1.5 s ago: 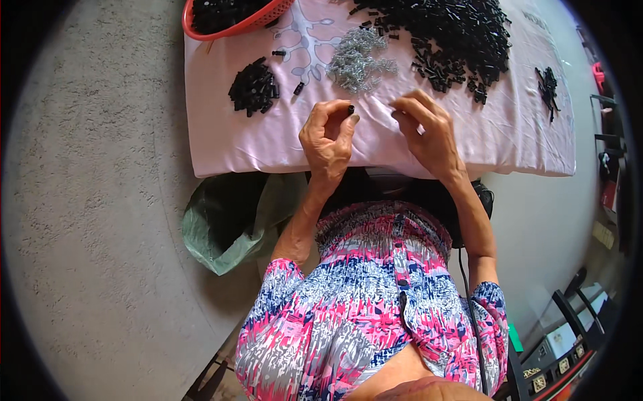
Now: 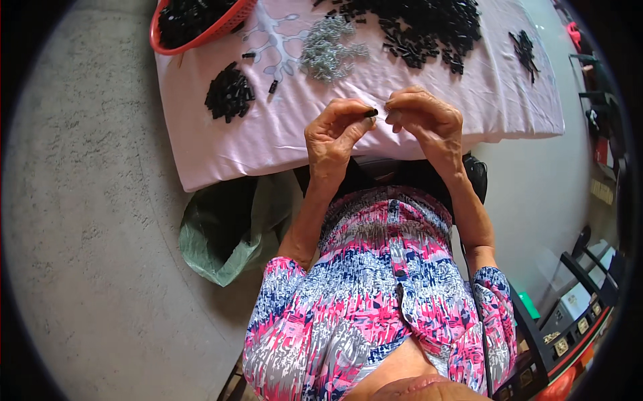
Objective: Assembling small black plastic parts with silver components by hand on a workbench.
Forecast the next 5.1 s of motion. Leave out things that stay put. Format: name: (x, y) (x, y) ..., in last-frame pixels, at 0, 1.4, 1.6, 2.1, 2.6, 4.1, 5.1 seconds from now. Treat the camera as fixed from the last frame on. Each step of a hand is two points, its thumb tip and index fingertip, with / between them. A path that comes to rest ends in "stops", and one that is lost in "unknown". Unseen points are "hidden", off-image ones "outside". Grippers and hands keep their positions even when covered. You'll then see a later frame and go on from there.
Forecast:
small black plastic housing: (371, 113) (375, 108) (378, 108) (380, 112) (383, 110) (399, 130) (400, 137)
small black plastic insert: hidden (438, 74) (438, 74) (436, 73) (434, 74) (411, 132) (406, 139)
left hand: (369, 120)/(365, 108) (360, 110)/(369, 101) (363, 111)/(370, 101) (373, 118)/(373, 101) (371, 113)/(376, 102) (389, 131)/(394, 123) (396, 144)/(397, 132)
right hand: (395, 116)/(389, 106) (445, 85)/(450, 73) (458, 86)/(459, 78) (444, 83)/(442, 71) (436, 83)/(437, 75) (421, 136)/(415, 128) (412, 147)/(411, 137)

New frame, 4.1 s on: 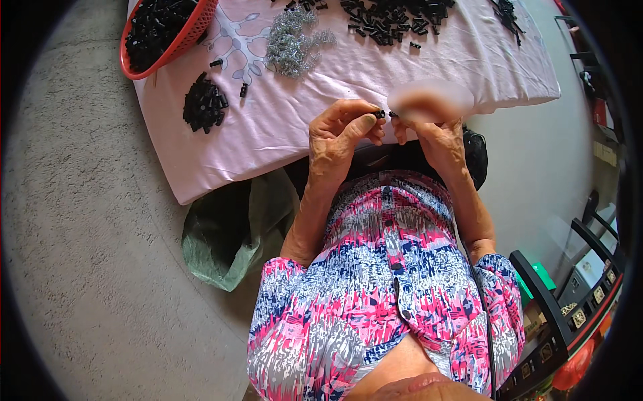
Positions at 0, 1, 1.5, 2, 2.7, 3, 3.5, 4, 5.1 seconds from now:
small black plastic housing: (379, 114) (380, 122) (379, 132) (380, 139) (384, 152) (383, 151) (272, 100) (217, 79) (216, 77)
small black plastic insert: (393, 114) (388, 123) (384, 133) (383, 147) (387, 159) hidden hidden hidden hidden
left hand: (367, 117)/(372, 107) (377, 129)/(376, 116) (374, 139)/(377, 126) (374, 142)/(379, 118) (376, 150)/(376, 113) (377, 148)/(377, 114) (274, 98)/(272, 90) (230, 74)/(220, 70) (325, 47)/(323, 43)
right hand: (403, 117)/(396, 109) (396, 130)/(392, 120) (393, 141)/(387, 128) (383, 155)/(387, 131) (379, 175)/(384, 137) (375, 167)/(383, 136) (416, 112)/(420, 92) (431, 91)/(429, 81) (424, 93)/(425, 85)

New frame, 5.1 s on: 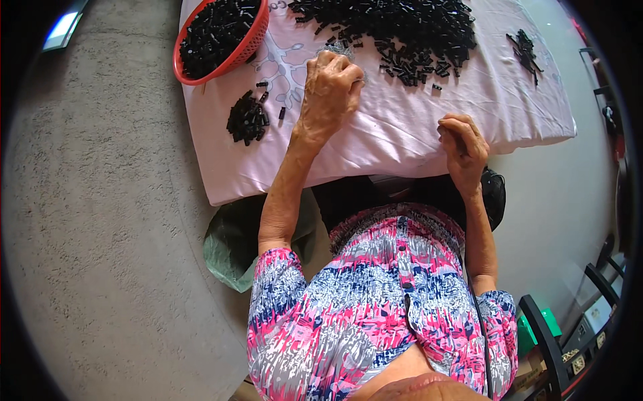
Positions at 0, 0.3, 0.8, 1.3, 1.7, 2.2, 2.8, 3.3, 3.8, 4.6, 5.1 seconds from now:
small silver spring: hidden hidden hidden hidden (405, 121) (392, 126) (387, 129) (387, 129) (448, 106) stops
left hand: (360, 82)/(359, 79) (359, 80)/(358, 77) (361, 87)/(364, 82) (379, 92)/(382, 88) (405, 127)/(406, 118) (388, 128)/(392, 121) (382, 132)/(382, 124) (381, 130)/(379, 122) (361, 91)/(358, 87) (373, 47)/(377, 39) (369, 49)/(376, 44)
right hand: (444, 131)/(445, 123) (442, 129)/(442, 123) (440, 129)/(441, 122) (441, 130)/(442, 123) (412, 124)/(409, 123) (399, 126)/(395, 125) (394, 131)/(390, 129) (394, 135)/(389, 128) (453, 112)/(454, 102) stops

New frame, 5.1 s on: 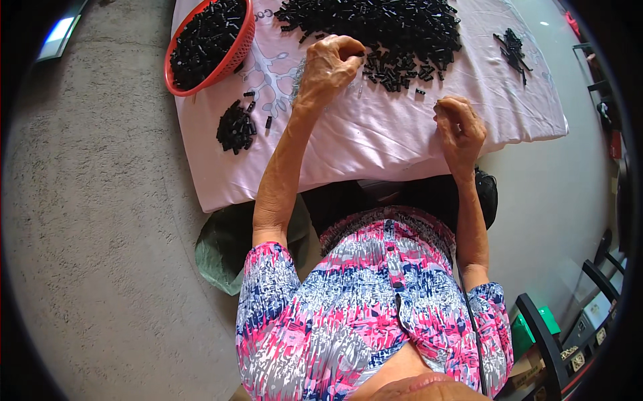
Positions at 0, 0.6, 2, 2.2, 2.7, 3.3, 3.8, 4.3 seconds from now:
small black plastic housing: hidden hidden hidden (386, 76) (376, 113) (369, 139) (380, 152) (380, 152)
small silver spring: (436, 108) (434, 108) (433, 104) (432, 103) (434, 105) (393, 137) (387, 149) hidden
left hand: (355, 55)/(361, 49) (375, 55)/(377, 48) (370, 62)/(371, 58) (385, 78)/(386, 73) (374, 116)/(375, 101) (360, 141)/(363, 128) (365, 154)/(373, 145) (368, 149)/(371, 142)
right hand: (439, 113)/(442, 104) (437, 111)/(439, 104) (437, 111)/(440, 104) (436, 111)/(439, 104) (437, 110)/(440, 104) (404, 141)/(401, 134) (397, 156)/(395, 144) (395, 156)/(390, 145)

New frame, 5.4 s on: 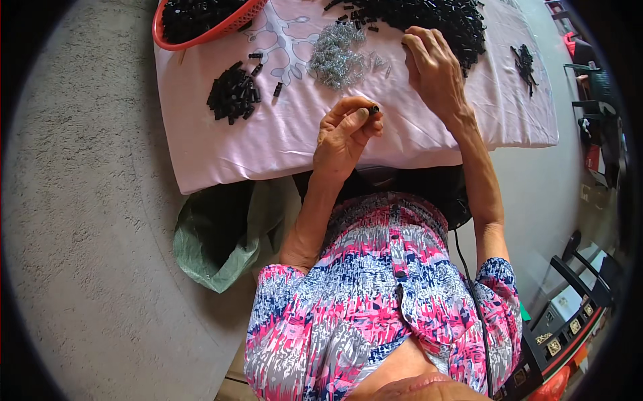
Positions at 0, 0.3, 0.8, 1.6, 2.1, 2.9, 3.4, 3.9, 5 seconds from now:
small black plastic housing: (374, 110) (382, 117) (400, 135) (401, 146) (399, 151) (398, 157) (398, 160) (400, 159) (251, 61)
small black plastic insert: hidden (407, 126) (410, 139) (408, 150) (402, 157) (399, 166) (398, 167) (401, 165) hidden
left hand: (357, 112)/(367, 103) (369, 118)/(376, 108) (389, 136)/(393, 129) (397, 150)/(399, 138) (395, 155)/(398, 144) (390, 152)/(389, 129) (390, 155)/(388, 135) (390, 157)/(389, 136) (261, 60)/(256, 55)
right hand: (410, 52)/(406, 39) (412, 133)/(408, 121) (410, 148)/(413, 136) (415, 155)/(420, 148) (408, 161)/(413, 152) (395, 174)/(406, 137) (392, 181)/(397, 146) (392, 173)/(399, 146) (449, 110)/(452, 103)

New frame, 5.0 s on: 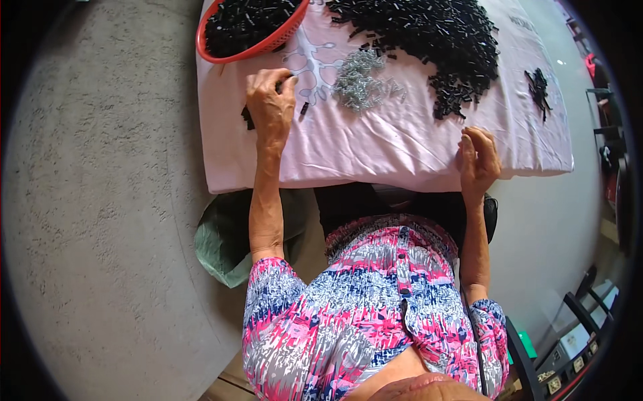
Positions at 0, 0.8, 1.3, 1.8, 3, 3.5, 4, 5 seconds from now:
small silver spring: hidden (457, 130) (455, 125) (452, 109) (446, 106) (445, 106) (441, 104) (439, 105)
left hand: (294, 81)/(290, 75) (394, 62)/(398, 59) (402, 68)/(406, 62) (396, 108)/(398, 101) (405, 187)/(406, 180) (402, 187)/(402, 180) (401, 188)/(402, 182) (406, 189)/(407, 180)
right hand: (465, 138)/(467, 131) (458, 139)/(460, 132) (457, 131)/(460, 126) (455, 118)/(456, 113) (446, 113)/(450, 109) (445, 114)/(448, 109) stops

